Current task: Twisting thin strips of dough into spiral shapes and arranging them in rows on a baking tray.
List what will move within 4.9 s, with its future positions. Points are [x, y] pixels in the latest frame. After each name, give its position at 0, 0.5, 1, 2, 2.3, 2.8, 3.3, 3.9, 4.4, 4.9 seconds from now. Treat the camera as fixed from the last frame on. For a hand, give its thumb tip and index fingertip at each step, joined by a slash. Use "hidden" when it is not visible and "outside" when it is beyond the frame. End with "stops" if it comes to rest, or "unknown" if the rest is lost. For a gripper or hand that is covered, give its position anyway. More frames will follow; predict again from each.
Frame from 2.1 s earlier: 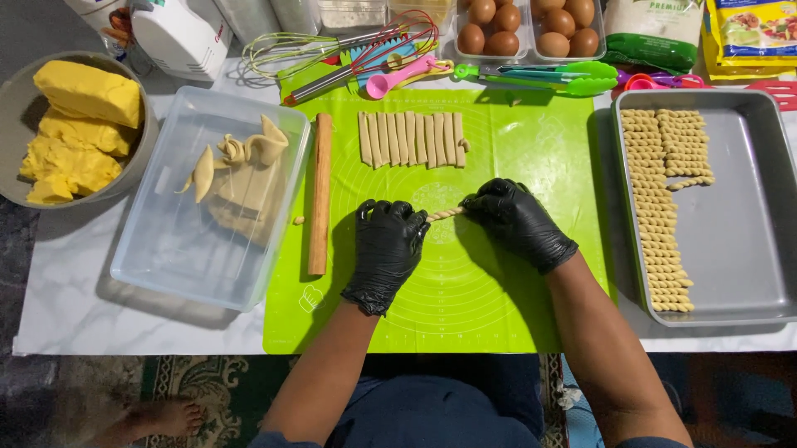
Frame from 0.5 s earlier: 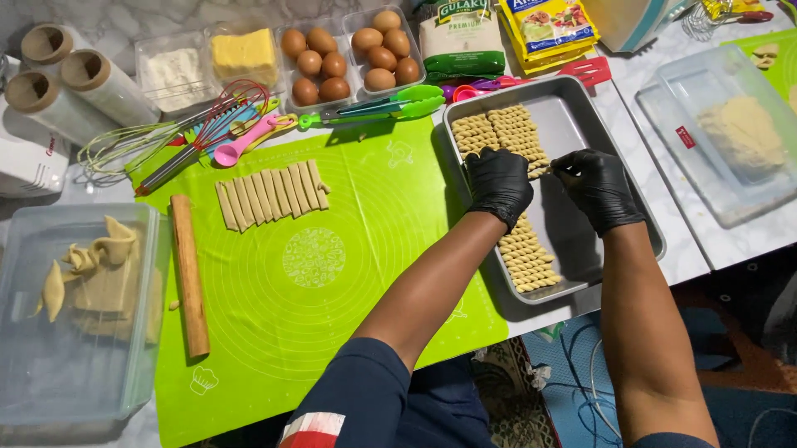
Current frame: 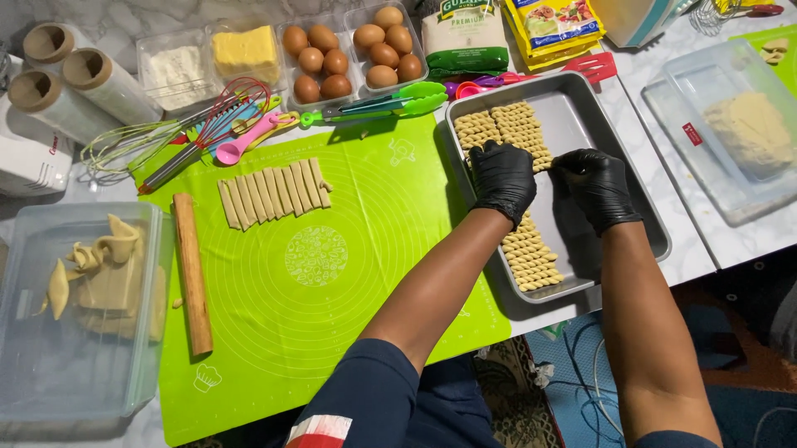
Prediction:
twisted dough strip: [543, 165] [531, 170] [517, 175] stops
pale dough strip: [320, 182] [320, 182] [320, 182] [324, 186] [295, 233] [313, 256] [319, 262] [325, 268] stops
left hand: [520, 172]/[521, 173] [381, 240]/[374, 243] [280, 277]/[276, 272] [278, 272]/[271, 265] [309, 280]/[275, 241] [312, 264]/[309, 251] [326, 278]/[314, 242] [320, 311]/[322, 269] [313, 291]/[310, 253] [333, 314]/[326, 275]
right hand: [555, 172]/[553, 164] [495, 150]/[493, 140] [338, 183]/[334, 177] [329, 165]/[329, 156] [305, 221]/[291, 208] [327, 254]/[324, 243] [332, 285]/[308, 242] [345, 304]/[334, 264] [345, 292]/[333, 247] [348, 313]/[334, 272]

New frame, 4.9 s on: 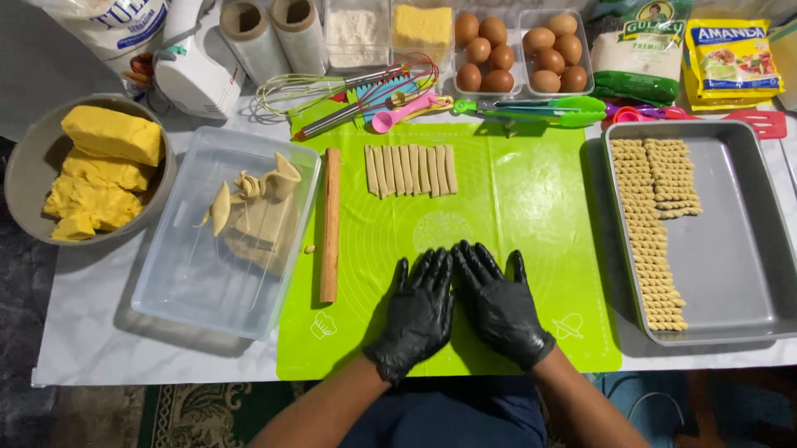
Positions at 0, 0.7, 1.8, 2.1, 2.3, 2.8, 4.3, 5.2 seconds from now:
pale dough strip: [450, 254] [450, 262] [451, 253] [451, 258] [454, 256] [465, 254] [471, 244] [469, 252]
left hand: [450, 297]/[451, 258] [444, 309]/[445, 267] [438, 270]/[440, 228] [436, 283]/[436, 241] [434, 281]/[432, 238] [461, 293]/[459, 246] [461, 277]/[438, 225] [462, 296]/[437, 238]
right hand: [459, 299]/[454, 257] [464, 299]/[462, 258] [456, 265]/[458, 226] [461, 284]/[464, 242] [468, 282]/[473, 239] [468, 282]/[470, 238] [495, 261]/[507, 219] [487, 279]/[502, 229]

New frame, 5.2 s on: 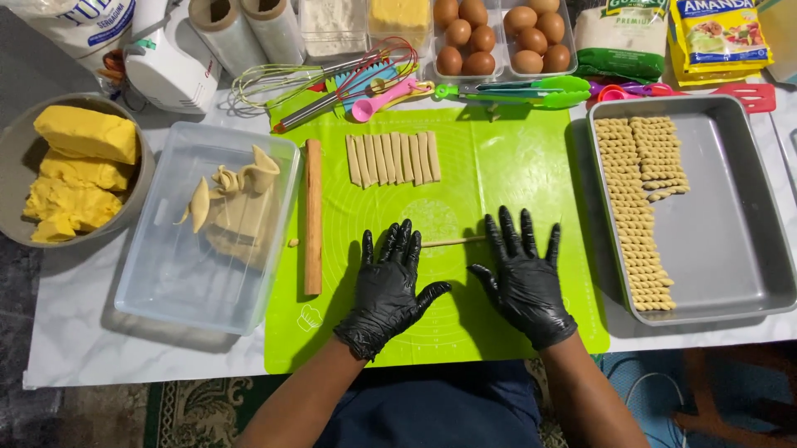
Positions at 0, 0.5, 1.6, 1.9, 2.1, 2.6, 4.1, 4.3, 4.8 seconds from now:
pale dough strip: [452, 241] [443, 245] [450, 241] [464, 236] [465, 235] [464, 228] [456, 218] stops
left hand: [446, 285]/[421, 229] [445, 296]/[428, 242] [434, 285]/[411, 231] [473, 278]/[448, 222] [469, 275]/[446, 222] [456, 259]/[435, 209] [400, 221]/[420, 193] [407, 250]/[416, 221] [400, 218]/[420, 190]
right hand: [471, 268]/[485, 217] [451, 281]/[452, 240] [476, 274]/[480, 233] [481, 269]/[483, 224] [484, 265]/[487, 224] [493, 252]/[492, 211] [481, 254]/[488, 211] stops

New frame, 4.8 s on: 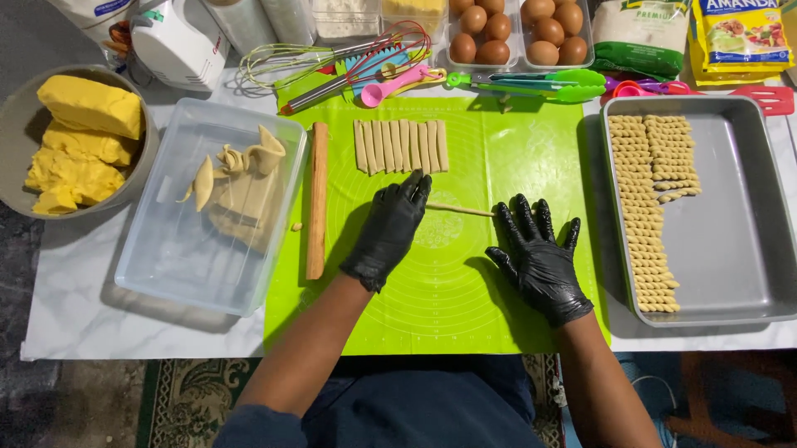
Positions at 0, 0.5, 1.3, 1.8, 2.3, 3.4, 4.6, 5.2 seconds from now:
pale dough strip: [462, 210] [464, 226] [463, 227] [461, 214] [460, 223] [467, 220] [466, 247] [478, 233]
left hand: [405, 209]/[427, 181] [409, 256]/[424, 245] [414, 254]/[424, 246] [407, 239]/[424, 210] [416, 234]/[423, 221] [402, 232]/[407, 228] [458, 227]/[454, 183] [491, 263]/[454, 201]
right hand: [488, 251]/[496, 207] [488, 252]/[495, 208] [488, 252]/[494, 208] [489, 252]/[495, 208] [498, 249]/[505, 205] [526, 210]/[530, 202] [468, 247]/[461, 229] [483, 225]/[486, 214]

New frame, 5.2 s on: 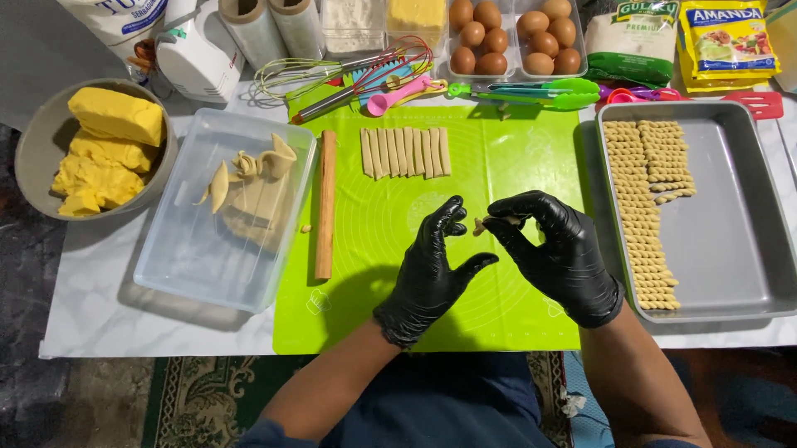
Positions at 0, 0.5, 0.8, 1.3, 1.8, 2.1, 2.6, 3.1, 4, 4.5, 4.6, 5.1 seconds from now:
pale dough strip: [481, 225] [492, 224] [474, 219] [444, 213] [446, 214] [446, 211] [446, 210] [445, 207] [444, 208] [448, 211] [449, 212] [456, 207]
left hand: [494, 256]/[457, 198] [475, 242]/[473, 227] [449, 223]/[441, 219] [431, 208]/[415, 216] [428, 217]/[420, 215] [424, 213]/[419, 212] [425, 215]/[422, 213] [422, 211]/[420, 212] [420, 216]/[421, 214] [420, 224]/[423, 211] [422, 230]/[424, 213] [457, 221]/[448, 201]
right hand: [485, 218]/[487, 206] [508, 208]/[509, 196] [499, 219]/[498, 207] [461, 215]/[461, 211] [465, 222]/[464, 212] [468, 217]/[466, 209] [467, 216]/[468, 201] [470, 212]/[467, 205] [470, 211]/[470, 203] [505, 190]/[500, 171] [525, 166]/[522, 148] [545, 88]/[544, 88]

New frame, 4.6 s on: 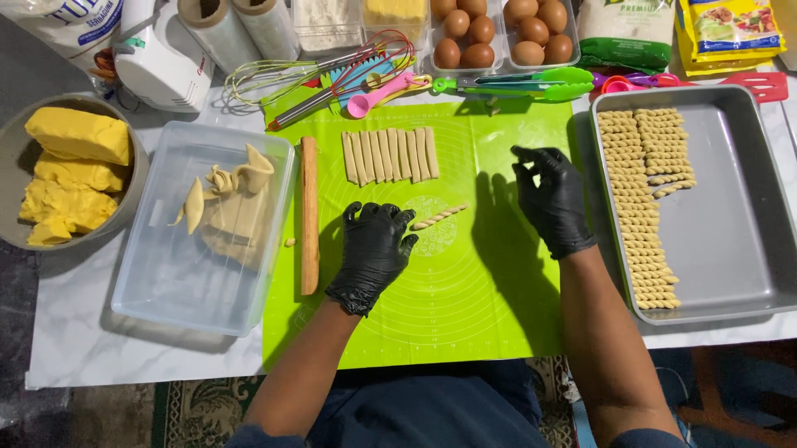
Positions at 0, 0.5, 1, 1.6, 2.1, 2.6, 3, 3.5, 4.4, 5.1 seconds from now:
pale dough strip: [437, 218] [445, 213] [456, 207] [447, 213] [439, 219] [437, 220] [438, 220] [440, 220] [438, 221] [444, 216]
teal plastic dough scraper: [511, 82] [507, 85] [470, 198] [481, 131] [501, 82] stops
left hand: [410, 238]/[411, 220] [445, 227]/[436, 207] [453, 214]/[446, 210] [459, 216]/[451, 211] [442, 241]/[430, 208] [427, 235]/[423, 229] [421, 233]/[420, 228] [420, 236]/[421, 230] [421, 231]/[417, 227] [423, 226]/[425, 220]
right hand: [516, 167]/[511, 148] [534, 82]/[532, 83] [491, 217]/[488, 181] [498, 148]/[494, 122] [533, 96]/[518, 77] [458, 215]/[452, 208] [456, 215]/[454, 212] [465, 216]/[462, 212] [465, 215]/[462, 210] [473, 216]/[470, 209]

